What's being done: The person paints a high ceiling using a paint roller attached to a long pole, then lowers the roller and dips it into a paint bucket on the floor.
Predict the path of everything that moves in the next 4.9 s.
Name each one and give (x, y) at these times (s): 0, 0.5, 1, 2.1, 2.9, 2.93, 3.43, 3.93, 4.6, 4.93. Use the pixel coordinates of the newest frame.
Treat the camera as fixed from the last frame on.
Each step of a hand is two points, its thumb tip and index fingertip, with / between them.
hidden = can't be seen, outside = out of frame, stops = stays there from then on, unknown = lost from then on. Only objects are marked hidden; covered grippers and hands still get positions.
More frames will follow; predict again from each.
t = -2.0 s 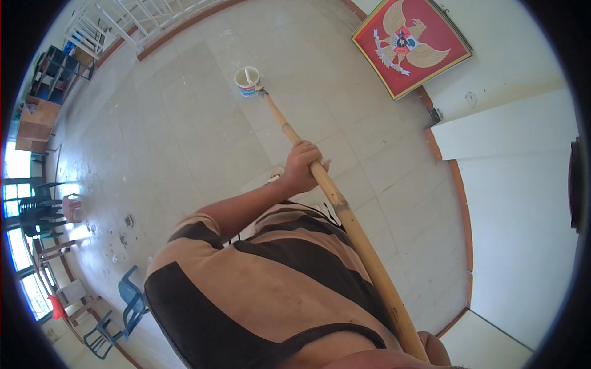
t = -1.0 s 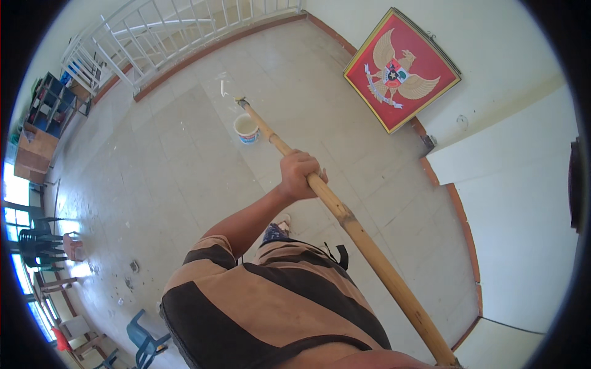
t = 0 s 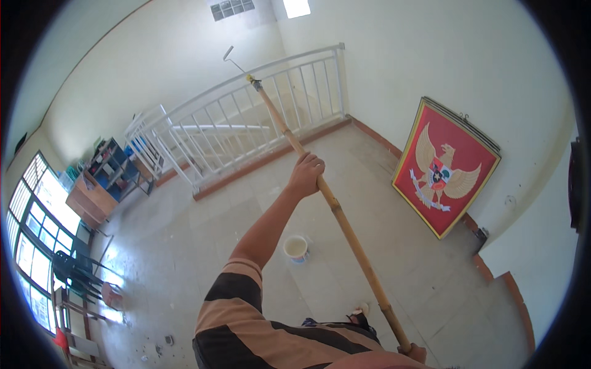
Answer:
paint roller on long bamboo pole: (331, 198) (323, 130) (314, 102) (310, 73) (301, 51) (301, 51) (297, 50) (292, 51) stops
left hand: (319, 182)/(321, 177) (351, 189)/(360, 179) (335, 129)/(333, 127) (326, 92)/(326, 90) (299, 51)/(297, 51) (299, 50)/(297, 50) (294, 49)/(292, 49) (287, 49)/(287, 48) unknown
right hand: (398, 349)/(407, 351) (378, 250)/(384, 253) (360, 191)/(364, 195) (339, 108)/(345, 115) (327, 74)/(330, 78) (327, 74)/(330, 78) (319, 68)/(322, 73) (314, 75)/(316, 76) (308, 65)/(310, 70) (308, 64)/(310, 69)

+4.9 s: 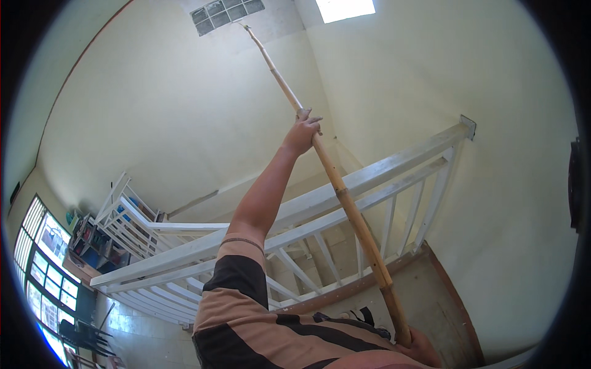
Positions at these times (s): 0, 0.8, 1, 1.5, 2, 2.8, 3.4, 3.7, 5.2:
paint roller on long bamboo pole: (332, 173) (336, 180) (337, 181) (333, 171) (333, 171) (349, 195) (350, 204) (352, 209) (345, 171)
left hand: (318, 133)/(316, 131) (322, 143)/(321, 140) (323, 142)/(319, 140) (319, 132)/(317, 130) (318, 133)/(317, 131) (326, 153)/(330, 148) (328, 163)/(333, 159) (329, 166)/(333, 164) (323, 130)/(324, 129)
right hand: (390, 341)/(390, 333) (390, 347)/(392, 338) (393, 351)/(392, 340) (389, 340)/(389, 333) (388, 339)/(387, 331) outside/(414, 363) outside outside (413, 350)/(415, 345)

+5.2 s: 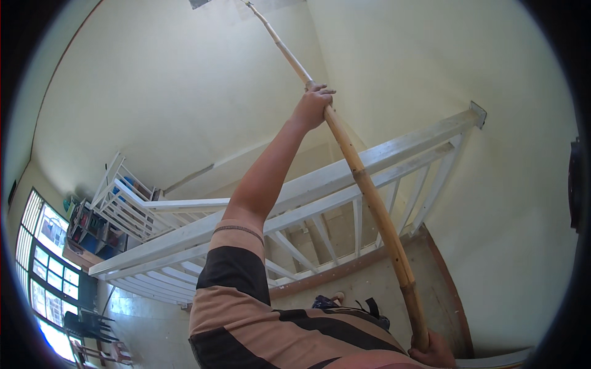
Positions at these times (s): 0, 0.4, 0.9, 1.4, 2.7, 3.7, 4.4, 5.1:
paint roller on long bamboo pole: (351, 155) (364, 183) (367, 179) (363, 149) (381, 187) (366, 142) (376, 165) (375, 178)
left hand: (326, 106)/(327, 105) (338, 133)/(340, 132) (337, 121)/(338, 120) unknown
right hand: (412, 350)/(413, 344) outside/(426, 358) outside/(424, 362) (418, 354)/(421, 348) outside/(437, 355) (422, 349)/(427, 346) (430, 361)/(432, 351) outside

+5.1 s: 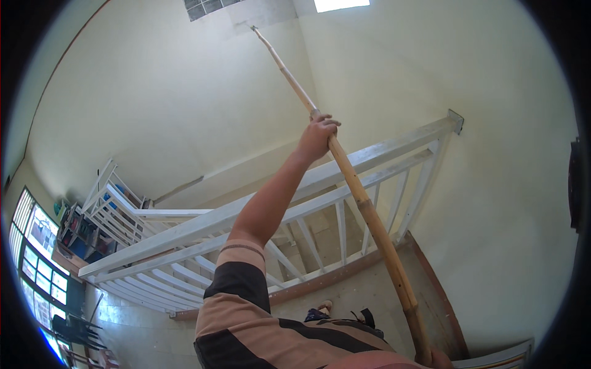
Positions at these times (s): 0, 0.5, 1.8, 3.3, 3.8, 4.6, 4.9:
paint roller on long bamboo pole: (351, 176) (317, 155) (322, 196) (322, 161) (335, 184) (339, 193) (334, 182)
left hand: (330, 137)/(332, 135) (302, 113)/(302, 112) (309, 154)/(310, 152) (308, 120)/(309, 118) (317, 144)/(321, 141) (323, 153)/(325, 151) (319, 143)/(319, 141)
right hand: (409, 366)/(414, 360) (380, 346)/(386, 340) outside (382, 347)/(386, 341) (394, 363)/(403, 359) outside/(405, 367) outside/(402, 368)

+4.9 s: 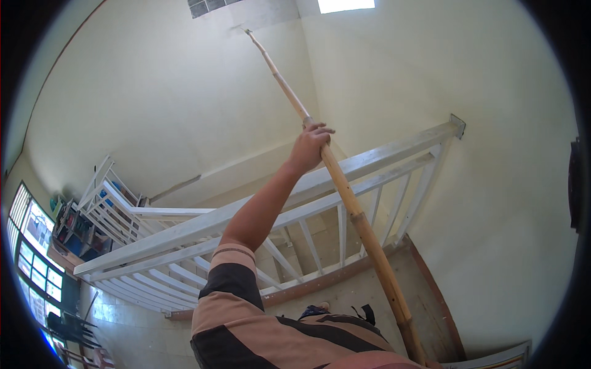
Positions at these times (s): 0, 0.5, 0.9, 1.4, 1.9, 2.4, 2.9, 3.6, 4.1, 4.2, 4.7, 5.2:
paint roller on long bamboo pole: (342, 184) (319, 158) (302, 157) (295, 173) (307, 199) (307, 212) (299, 183) (302, 182) (313, 211) (313, 210) (299, 179) (297, 167)
left hand: (324, 144)/(324, 142) (302, 116)/(303, 115) (289, 117)/(290, 115) (287, 132)/(287, 131) (298, 159)/(299, 159) (297, 168)/(297, 168) (287, 133)/(287, 133) (292, 139)/(293, 139) (301, 165)/(303, 163) (300, 163)/(304, 160) (286, 128)/(287, 127) (285, 125)/(289, 123)
right hand: outside (385, 346)/(382, 330) (360, 339)/(359, 322) (349, 351)/(353, 352) outside outside (359, 367)/(366, 365) (355, 363)/(361, 360) outside outside (355, 363)/(364, 356) (349, 345)/(357, 332)

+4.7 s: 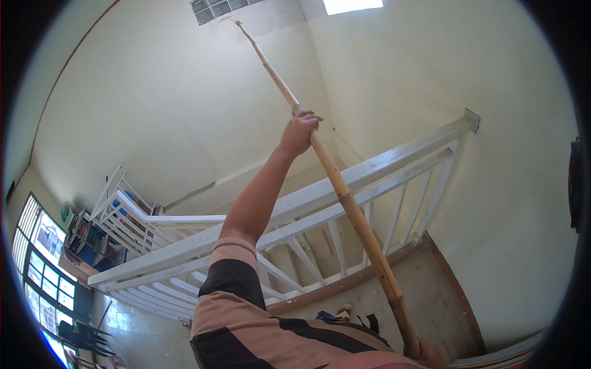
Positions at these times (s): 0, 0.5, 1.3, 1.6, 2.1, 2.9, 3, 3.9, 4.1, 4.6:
paint roller on long bamboo pole: (335, 177) (330, 166) (344, 198) (349, 211) (347, 196) (336, 176) (339, 179) (355, 208) (350, 198) (331, 169)
left hand: (312, 128)/(314, 127) (310, 125)/(314, 123) (324, 161)/(331, 155) (327, 169)/(330, 167) (322, 142)/(325, 140) (315, 132)/(320, 129) (318, 136)/(322, 133) (332, 161)/(338, 155) (327, 151)/(333, 145) (312, 127)/(316, 125)
right hand: (399, 358)/(404, 351) (392, 341)/(396, 329) (407, 361)/(408, 359) outside outside/(406, 368) (393, 348)/(394, 337) (396, 352)/(398, 341) outside outside/(411, 366) (397, 351)/(399, 345)

